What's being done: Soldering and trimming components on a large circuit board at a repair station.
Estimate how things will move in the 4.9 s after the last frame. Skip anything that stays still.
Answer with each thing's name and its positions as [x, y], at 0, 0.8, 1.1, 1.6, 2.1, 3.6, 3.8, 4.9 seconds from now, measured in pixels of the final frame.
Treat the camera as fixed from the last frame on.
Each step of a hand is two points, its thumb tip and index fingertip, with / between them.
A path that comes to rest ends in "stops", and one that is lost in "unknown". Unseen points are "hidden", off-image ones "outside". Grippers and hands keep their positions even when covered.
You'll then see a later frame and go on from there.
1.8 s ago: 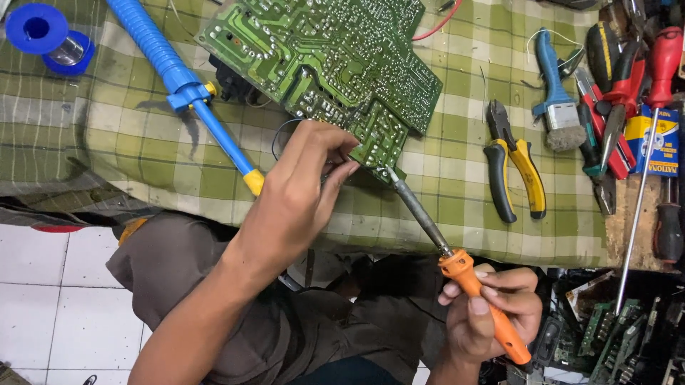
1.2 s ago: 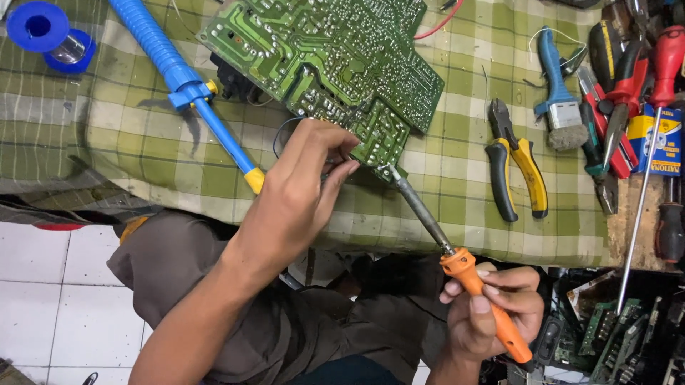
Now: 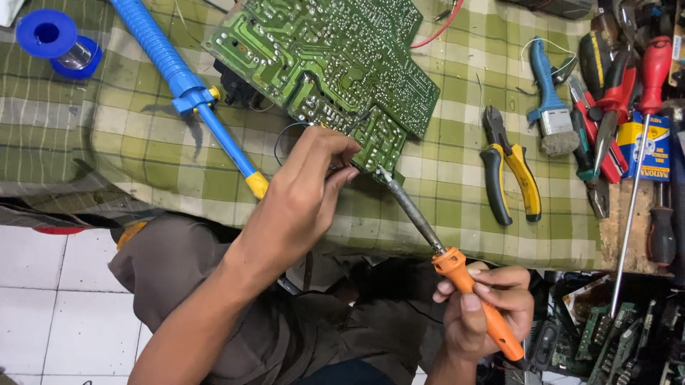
orange-handled soldering iron: [449, 263] [459, 264] [471, 263] [497, 246] [500, 215] [462, 249] stops
left hand: [349, 167]/[354, 153] [348, 166]/[355, 152] [351, 166]/[356, 150] [350, 168]/[356, 149] [354, 164]/[359, 145] [358, 153]/[361, 132] [358, 153]/[361, 133] [348, 155]/[364, 136]
right hand: [472, 294]/[479, 298] [482, 296]/[488, 300] [493, 295]/[498, 299] [517, 276]/[526, 280] [517, 244]/[526, 249] [488, 275]/[494, 277] stops

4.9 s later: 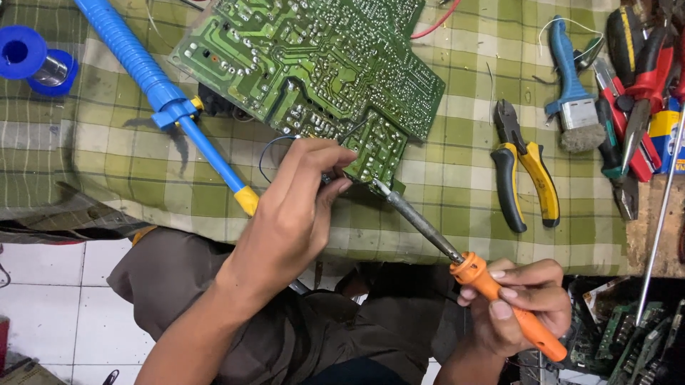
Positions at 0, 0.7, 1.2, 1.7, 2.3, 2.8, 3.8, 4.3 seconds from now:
orange-handled soldering iron: [470, 269] [475, 264] [491, 257] [484, 250] [486, 249] stops
small teal circuit module with wires: [326, 180] hidden hidden hidden hidden hidden [331, 184] [340, 183]
left hand: [334, 179]/[349, 161] [331, 178]/[350, 157] [332, 177]/[351, 157] [333, 178]/[352, 158] [333, 178]/[352, 158] [331, 180]/[353, 160] [337, 186]/[357, 164] [360, 184]/[357, 159]
right hand: [496, 302]/[506, 301] [506, 293]/[515, 292] [525, 287]/[530, 288] [516, 274]/[522, 276] [518, 274]/[523, 276] [519, 273]/[522, 274] [523, 275]/[526, 276] [525, 277]/[527, 274]

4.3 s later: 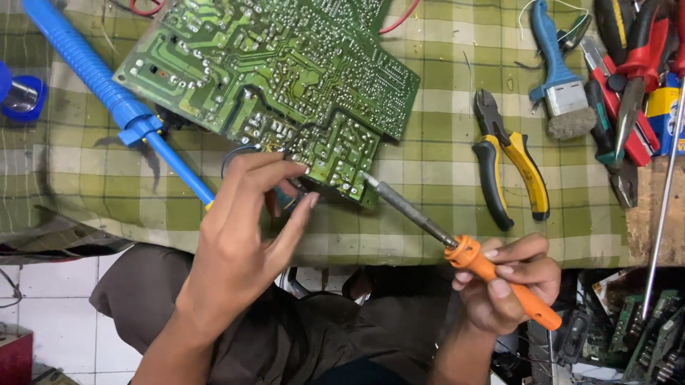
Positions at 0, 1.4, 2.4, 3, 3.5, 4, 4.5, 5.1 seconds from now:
orange-handled soldering iron: [463, 253] [452, 262] [452, 261] [452, 262] [451, 264] [451, 269] [453, 276] [448, 279]
small teal circuit module with wires: [285, 196] [268, 209] [279, 208] [274, 212] [272, 218] [268, 218] [266, 222] [266, 225]
left hand: [309, 195]/[299, 170] [303, 197]/[297, 167] [303, 205]/[298, 176] [297, 209]/[290, 180] [301, 209]/[293, 184] [297, 206]/[288, 182] [294, 209]/[286, 181] [293, 211]/[286, 183]
right hand: [500, 279]/[502, 276] [490, 288]/[493, 282] [487, 288]/[492, 285] [487, 290]/[493, 287] [487, 291]/[493, 291] [487, 297]/[492, 294] [489, 305]/[494, 302] [483, 308]/[488, 305]

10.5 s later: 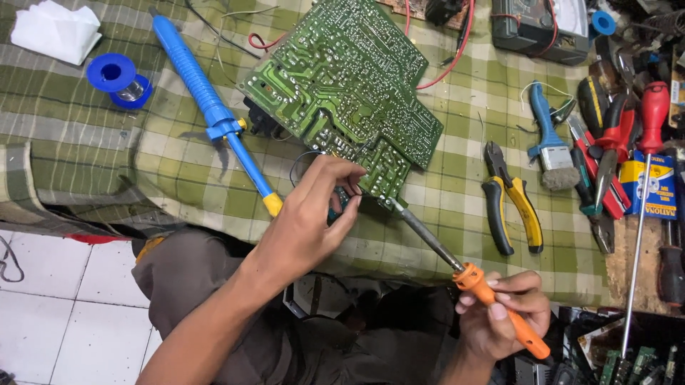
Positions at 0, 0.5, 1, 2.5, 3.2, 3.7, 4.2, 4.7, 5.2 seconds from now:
orange-handled soldering iron: [469, 278] [486, 278] [499, 281] [507, 285] [508, 286] [507, 286] [508, 289] [509, 288] [503, 284]
right hand: [498, 303]/[500, 305] [514, 305]/[517, 307] [525, 307]/[530, 310] [535, 312]/[539, 314] [537, 314]/[541, 316] [535, 314]/[541, 317] [538, 317]/[541, 319] [539, 315]/[543, 317] [533, 311]/[537, 314]

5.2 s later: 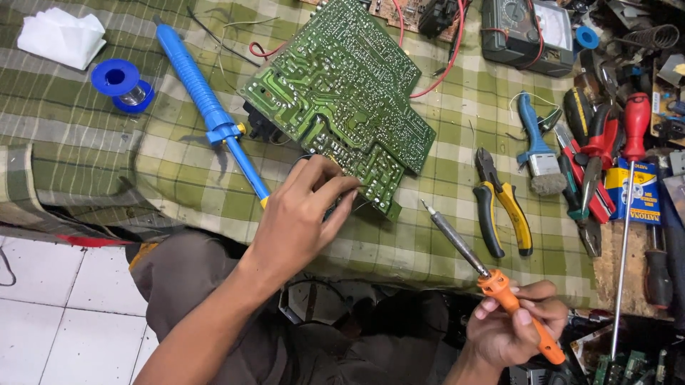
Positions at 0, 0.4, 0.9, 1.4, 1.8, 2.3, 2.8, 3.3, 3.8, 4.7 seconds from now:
orange-handled soldering iron: [493, 283] [489, 280] [489, 281] [488, 264] [465, 245] [457, 245] [457, 244] [453, 242] [452, 242] [537, 220]
left hand: [353, 191]/[352, 181] [341, 192]/[350, 180] [331, 182]/[336, 163] [329, 193]/[330, 184] [314, 187]/[330, 179] [315, 184]/[339, 184] [311, 187]/[340, 184] [339, 175]/[342, 186] [333, 176]/[340, 186] [257, 145]/[252, 139]
right hand: [522, 309]/[526, 312] [515, 305]/[521, 309] [518, 305]/[522, 311] [517, 288]/[522, 292] [495, 266]/[501, 265] [486, 262]/[491, 264] [487, 262]/[492, 264] [483, 261]/[488, 263] [481, 261]/[485, 262] [569, 244]/[572, 253]

